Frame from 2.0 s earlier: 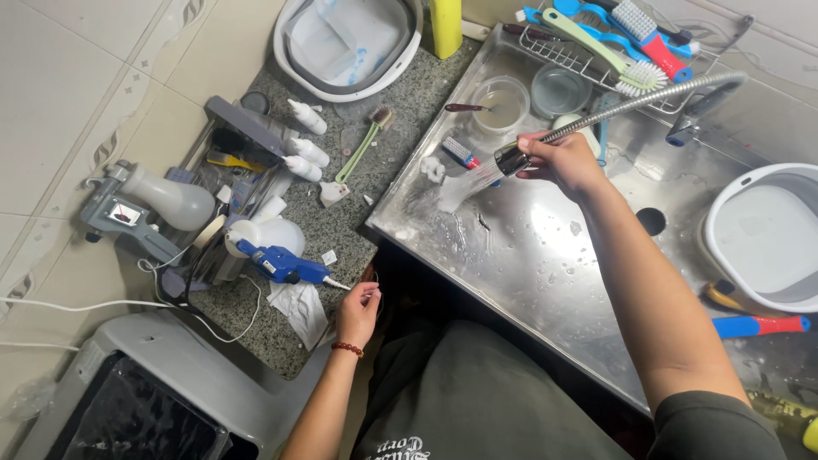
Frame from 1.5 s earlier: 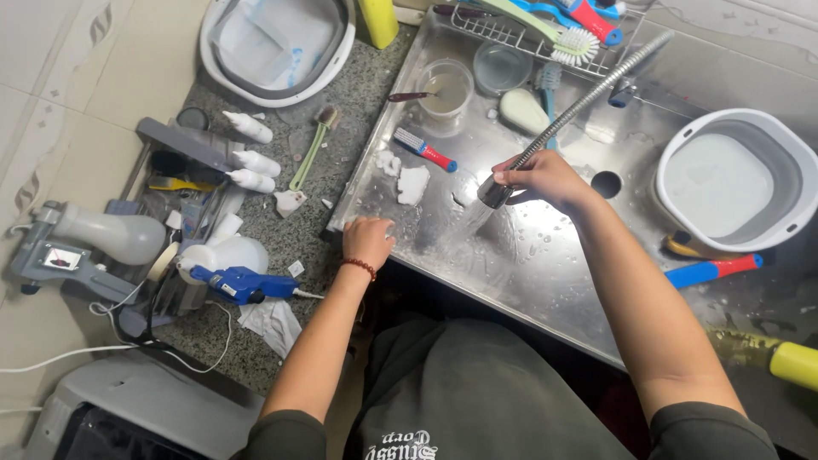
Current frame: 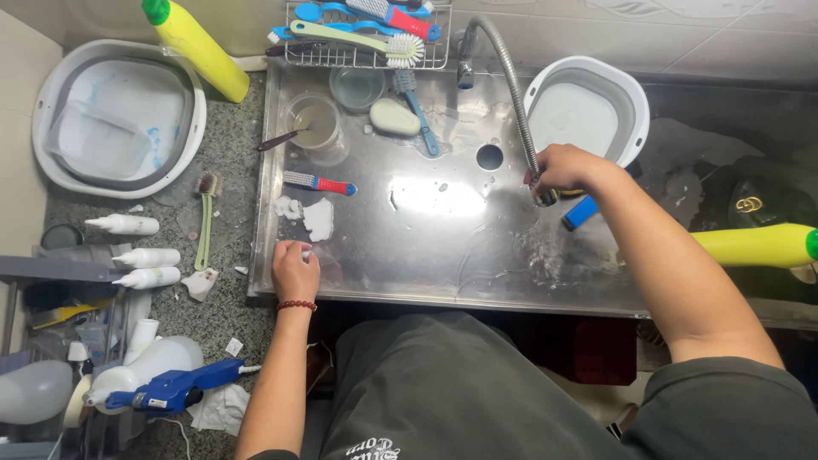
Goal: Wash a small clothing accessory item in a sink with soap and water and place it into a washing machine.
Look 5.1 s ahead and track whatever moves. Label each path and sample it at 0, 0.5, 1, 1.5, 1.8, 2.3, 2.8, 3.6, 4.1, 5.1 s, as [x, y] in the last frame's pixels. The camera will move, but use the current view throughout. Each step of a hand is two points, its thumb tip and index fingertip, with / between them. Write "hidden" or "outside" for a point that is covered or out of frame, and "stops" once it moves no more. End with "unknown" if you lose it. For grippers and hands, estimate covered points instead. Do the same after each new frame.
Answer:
flexible metal faucet sprayer: [527, 138] [485, 139] [456, 116] [478, 115] [485, 108] [472, 113] [482, 114] [493, 133] [490, 133] [442, 120]
white scrub brush with teal bristles: [394, 118] [394, 118] [394, 118] [383, 109] [391, 123] [418, 184] [421, 183] [502, 202] [628, 234] [649, 248]
blue and red scrub brush: [583, 211] [583, 211] [583, 211] [583, 211] [583, 211] [583, 211] [583, 211] [583, 211] [583, 211] [556, 219]
small white sponge scrap: [307, 254] [303, 256] [303, 265] [312, 262] [317, 260] [326, 257] stops
left hand: [311, 253]/[308, 249] [309, 254]/[301, 250] [318, 257]/[308, 245] [393, 130]/[408, 104] [391, 140]/[393, 117] [404, 159]/[420, 159] [408, 168]/[426, 166] [492, 211]/[480, 188] [483, 195]/[471, 161] [441, 183]/[436, 162]
right hand: [534, 196]/[528, 185] [480, 201]/[474, 189] [419, 174]/[419, 163] [438, 165]/[440, 155] [445, 160]/[448, 151] [428, 164]/[429, 155] [444, 168]/[444, 158] [495, 218]/[500, 192] [597, 246]/[620, 234] [567, 239]/[569, 219]

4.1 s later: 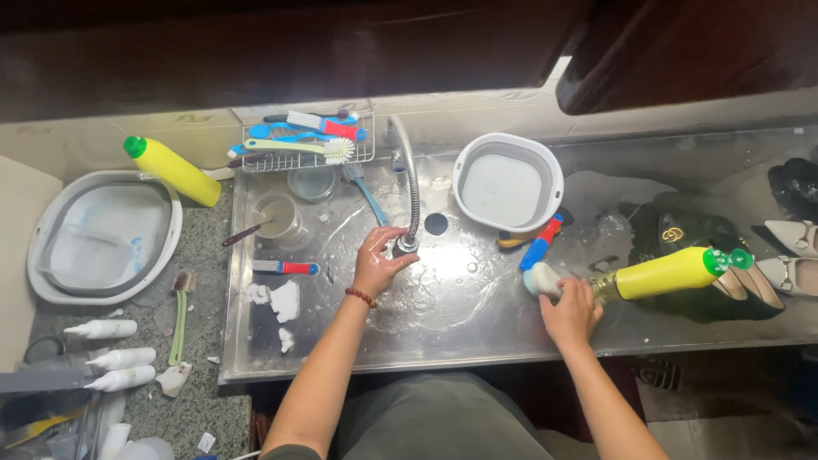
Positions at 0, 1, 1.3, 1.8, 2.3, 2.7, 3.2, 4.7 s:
flexible metal faucet sprayer: [414, 204] [372, 199] [358, 203] [356, 205] [353, 194] [356, 184] [368, 183] [319, 156]
white scrub brush with teal bristles: [543, 280] [560, 282] stops
blue and red scrub brush: [542, 241] [500, 274] [367, 345] [340, 343] [404, 222] [395, 252] [364, 214] [384, 202]
left hand: [416, 258]/[403, 230] [377, 252]/[372, 234] [354, 258]/[350, 239] [342, 259]/[338, 236] [342, 252]/[337, 228] [344, 242]/[338, 221] [361, 253]/[347, 224] [305, 205]/[299, 193]
right hand: [540, 295]/[557, 281] [510, 291]/[509, 272] [384, 349]/[376, 329] [355, 347]/[347, 326] [403, 239]/[408, 222] [406, 265]/[406, 248] [376, 223]/[376, 206] [385, 218]/[390, 207]

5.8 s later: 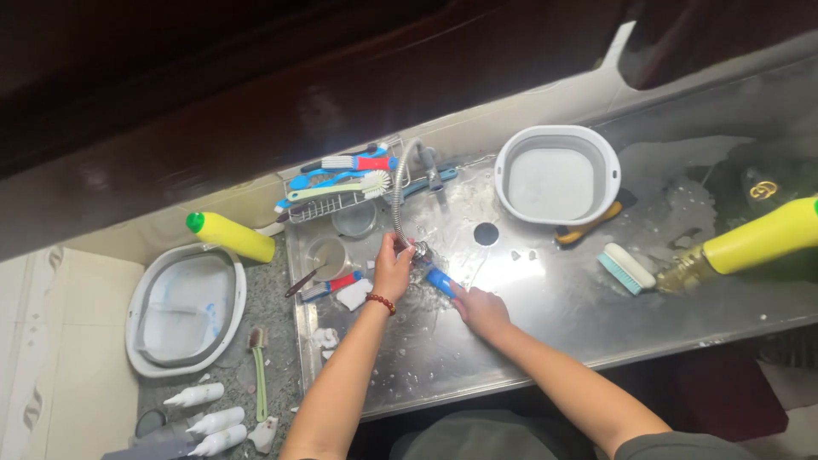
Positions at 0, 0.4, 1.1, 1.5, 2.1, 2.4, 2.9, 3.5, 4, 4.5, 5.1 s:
flexible metal faucet sprayer: [396, 204] [443, 207] [448, 216] [451, 212] [450, 208] [449, 208] [448, 198] [451, 210] [444, 223] [439, 228] [490, 210]
blue and red scrub brush: [444, 284] [498, 261] [554, 224] [594, 213] [560, 195] [542, 190] [490, 212] [566, 238] [540, 285] [534, 287] [636, 279]
small white and grey collapsible basin: [557, 175] [557, 175] [595, 173] [626, 159] stops
left hand: [411, 249]/[406, 240] [468, 250]/[460, 243] [473, 249]/[464, 242] [476, 245]/[466, 237] [474, 243]/[465, 235] [472, 242]/[462, 233] [478, 232]/[474, 228] [476, 252]/[472, 243] [472, 256]/[466, 246] [460, 261]/[455, 251] [525, 235]/[515, 229]
right hand: [456, 301]/[452, 282] [505, 276]/[504, 257] [550, 239]/[558, 224] [589, 227]/[600, 213] [544, 216]/[560, 202] [528, 210]/[542, 192] [501, 220]/[508, 200] [560, 260]/[572, 242] [550, 290]/[555, 271] [547, 293]/[547, 270] [623, 302]/[633, 280]

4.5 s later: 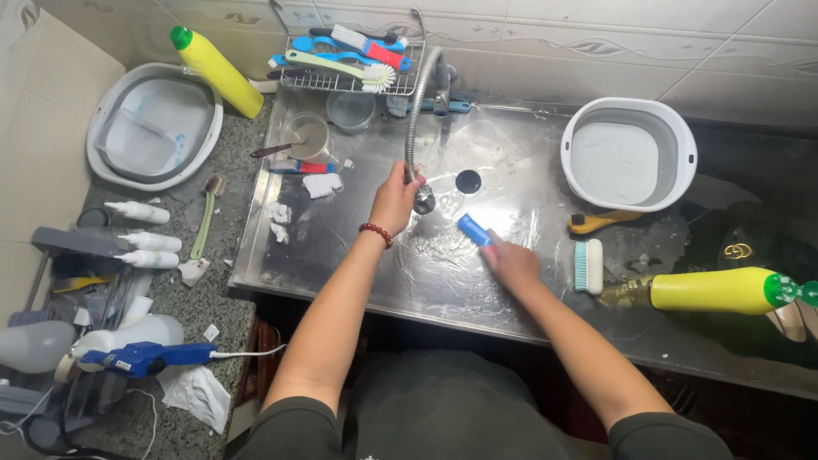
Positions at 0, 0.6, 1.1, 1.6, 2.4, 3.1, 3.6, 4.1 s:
flexible metal faucet sprayer: [410, 141] [466, 141] [472, 133] [466, 128] [444, 130] [421, 136] [402, 121] [406, 130]
blue and red scrub brush: [478, 235] [576, 261] [521, 230] [548, 232] [584, 273] [440, 244] [447, 201] [447, 201]
left hand: [418, 182]/[417, 170] [488, 180]/[483, 171] [499, 179]/[494, 169] [487, 178]/[485, 168] [456, 181]/[453, 178] [419, 188]/[415, 169] [388, 174]/[386, 155] [390, 178]/[387, 155]
right hand: [491, 247]/[502, 227] [555, 281]/[575, 265] [525, 244]/[544, 229] [537, 257]/[556, 241] [577, 302]/[589, 283] [464, 259]/[468, 237] [395, 283]/[381, 264] [352, 236]/[360, 222]

